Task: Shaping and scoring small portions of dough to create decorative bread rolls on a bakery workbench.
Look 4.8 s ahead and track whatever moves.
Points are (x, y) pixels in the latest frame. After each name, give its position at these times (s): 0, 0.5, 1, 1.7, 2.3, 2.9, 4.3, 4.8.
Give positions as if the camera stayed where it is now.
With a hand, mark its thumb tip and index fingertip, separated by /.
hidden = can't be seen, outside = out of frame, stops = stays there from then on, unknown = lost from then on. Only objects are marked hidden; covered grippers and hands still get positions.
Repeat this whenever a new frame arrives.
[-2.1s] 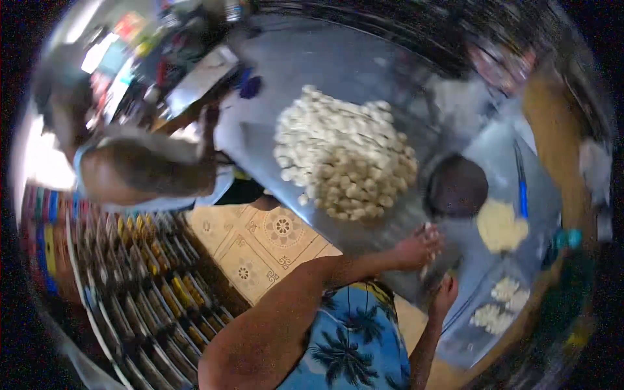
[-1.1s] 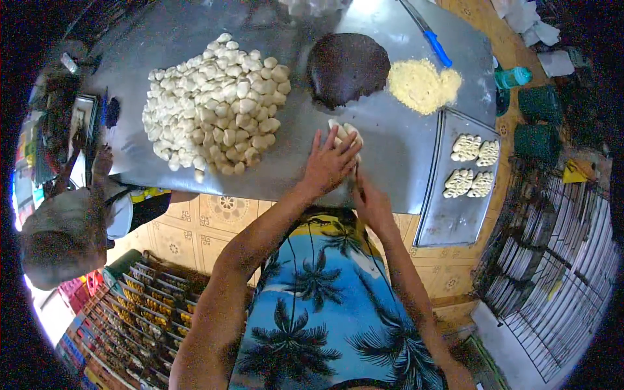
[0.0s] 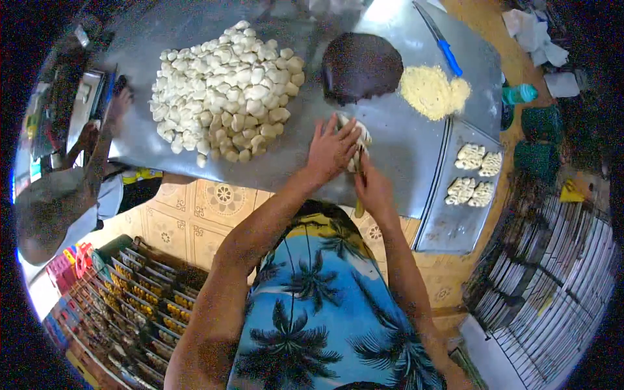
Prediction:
yellow-handled knife: (360, 182) (353, 169) (359, 204) (352, 184) (356, 194) (424, 140) stops
scored dough cluster: (355, 140) (356, 140) (355, 144) (355, 142) (354, 144) (355, 142) (437, 84) (431, 188)
left hand: (355, 147)/(359, 128) (350, 147)/(354, 128) (347, 153)/(352, 134) (343, 148)/(348, 130) (336, 149)/(341, 130) (356, 149)/(364, 127) (428, 83)/(435, 81) (428, 170)/(432, 180)
right hand: (356, 168)/(362, 146) (354, 162)/(359, 139) (351, 183)/(355, 158) (349, 171)/(354, 147) (353, 194)/(358, 173) (340, 159)/(368, 128) (391, 201)/(400, 193) (416, 206)/(427, 197)

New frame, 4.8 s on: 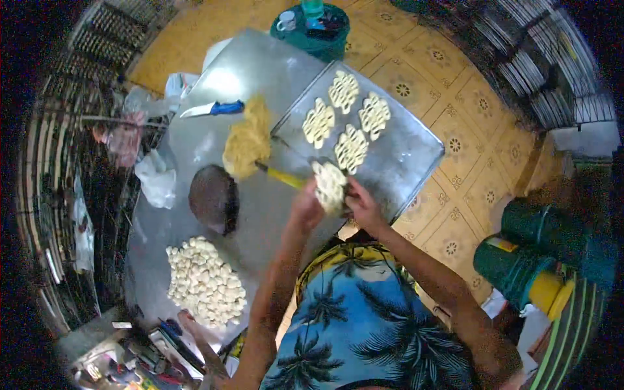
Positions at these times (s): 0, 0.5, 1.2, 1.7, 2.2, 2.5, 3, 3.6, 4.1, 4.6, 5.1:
scored dough cluster: (330, 186) (384, 170) (382, 175) stops
small dough piece: hidden hidden (190, 244) (249, 254) (261, 247) (279, 239) (282, 238) (280, 239) (283, 241) (281, 238) (276, 249)
left hand: (317, 175)/(332, 172) (373, 174)/(362, 156) (208, 242)/(200, 238) (264, 253)/(263, 246) (271, 240)/(272, 237) (281, 228)/(284, 229) (286, 231)/(279, 226) (285, 233)/(275, 228) (287, 234)/(278, 227) (288, 235)/(280, 228) (291, 246)/(282, 239)
right hand: (347, 202)/(349, 183) (390, 199)/(393, 183) (277, 220)/(274, 212) (252, 214)/(242, 208) (269, 225)/(273, 222) (290, 232)/(286, 226) (286, 221)/(281, 214) (286, 233)/(285, 225) (290, 231)/(286, 226) (293, 224)/(283, 221) (291, 241)/(282, 237)

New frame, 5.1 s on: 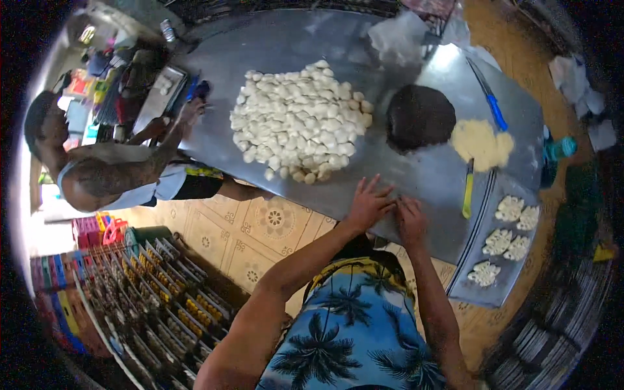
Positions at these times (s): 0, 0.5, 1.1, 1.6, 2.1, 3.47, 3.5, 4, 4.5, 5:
small dough piece: (395, 202) (385, 161) (388, 166) stops
small dough piece: hidden (358, 99) (370, 181) (390, 204) (389, 200) (389, 202) (389, 203) (394, 199) (401, 172) (401, 172)
small dough piece: hidden hidden hidden hidden hidden hidden hidden hidden (355, 113) (366, 210)
left hand: (390, 212)/(393, 200) (369, 116)/(370, 107) (367, 186)/(370, 178) (390, 202)/(390, 201) (386, 204)/(388, 192) (385, 208)/(387, 197) (384, 208)/(386, 197) (368, 217)/(373, 199) (369, 123)/(369, 111) (367, 212)/(370, 205)
right hand: (400, 211)/(401, 202) (389, 175)/(392, 171) (400, 153)/(408, 147) (396, 211)/(400, 199) (395, 200)/(397, 194) (395, 211)/(397, 200) (395, 212)/(397, 201) (395, 205)/(399, 198) (412, 178)/(417, 174) (413, 149)/(417, 148)

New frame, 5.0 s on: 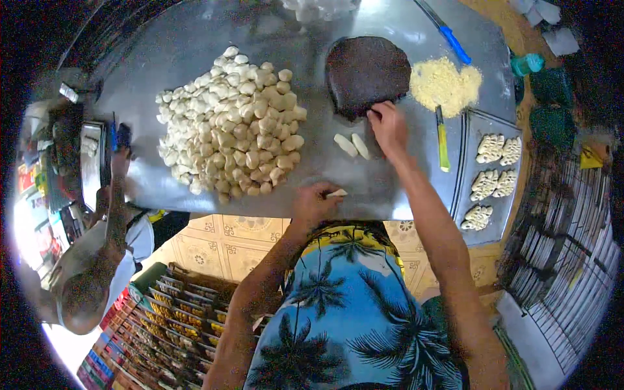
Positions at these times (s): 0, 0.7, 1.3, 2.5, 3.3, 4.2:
small dough piece: (336, 194) (358, 176) (363, 177) (368, 182) (348, 161) (349, 160)
left hand: (338, 196)/(338, 187) (356, 179)/(352, 172) (355, 183)/(356, 164) (363, 184)/(360, 169) (342, 205)/(342, 188) (340, 172)/(341, 160)
right hand: (368, 111)/(372, 109) (365, 192)/(361, 177) (364, 176)/(366, 169) (372, 180)/(371, 172) (355, 172)/(358, 166) (367, 114)/(370, 105)

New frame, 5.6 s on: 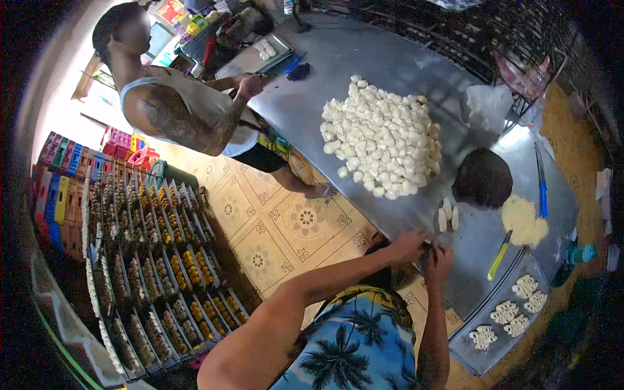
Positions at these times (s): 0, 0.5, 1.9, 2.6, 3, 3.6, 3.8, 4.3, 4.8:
small dough piece: (429, 243) (429, 243) (424, 260) (418, 254) (450, 228) stops
small dough piece: hidden hidden hidden hidden hidden (404, 163) (413, 219) (427, 250) (426, 246)
left hand: (424, 250)/(429, 239) (420, 247)/(427, 237) (418, 255)/(424, 245) (409, 255)/(413, 248) (427, 231)/(437, 226) (416, 169)/(415, 161) (414, 223)/(420, 213) (426, 249)/(423, 249) (427, 250)/(427, 242)
right hand: (433, 251)/(434, 244) (430, 253)/(433, 240) (425, 258)/(429, 252) (418, 262)/(422, 253) (443, 240)/(449, 236) (459, 210)/(464, 206) (453, 205)/(459, 199) (453, 233)/(453, 231) (423, 260)/(429, 250)

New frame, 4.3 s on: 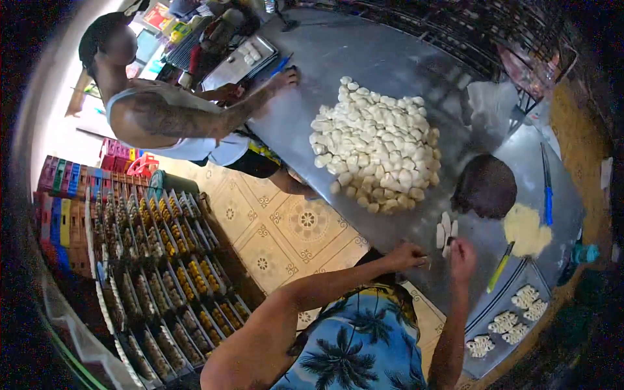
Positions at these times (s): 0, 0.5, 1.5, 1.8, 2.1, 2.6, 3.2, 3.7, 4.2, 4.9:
small dough piece: (425, 261) (425, 257) (425, 261) (425, 261) (427, 261) (423, 267) (411, 267) (431, 246) stops
small dough piece: hidden hidden hidden hidden hidden hidden hidden (391, 187) (405, 245) (415, 257)
left hand: (424, 262)/(421, 260) (426, 261)/(426, 252) (418, 262)/(426, 249) (417, 264)/(425, 251) (418, 265)/(425, 253) (419, 267)/(425, 256) (403, 266)/(412, 255) (396, 208)/(400, 196) (406, 248)/(411, 236) (418, 258)/(418, 254)
right hand: (452, 244)/(453, 242) (422, 271)/(428, 262) (428, 266)/(432, 258) (426, 268)/(431, 258) (427, 267)/(430, 261) (427, 269)/(430, 260) (414, 278)/(419, 269) (438, 254)/(445, 248) (452, 204)/(459, 199) (412, 273)/(420, 260)

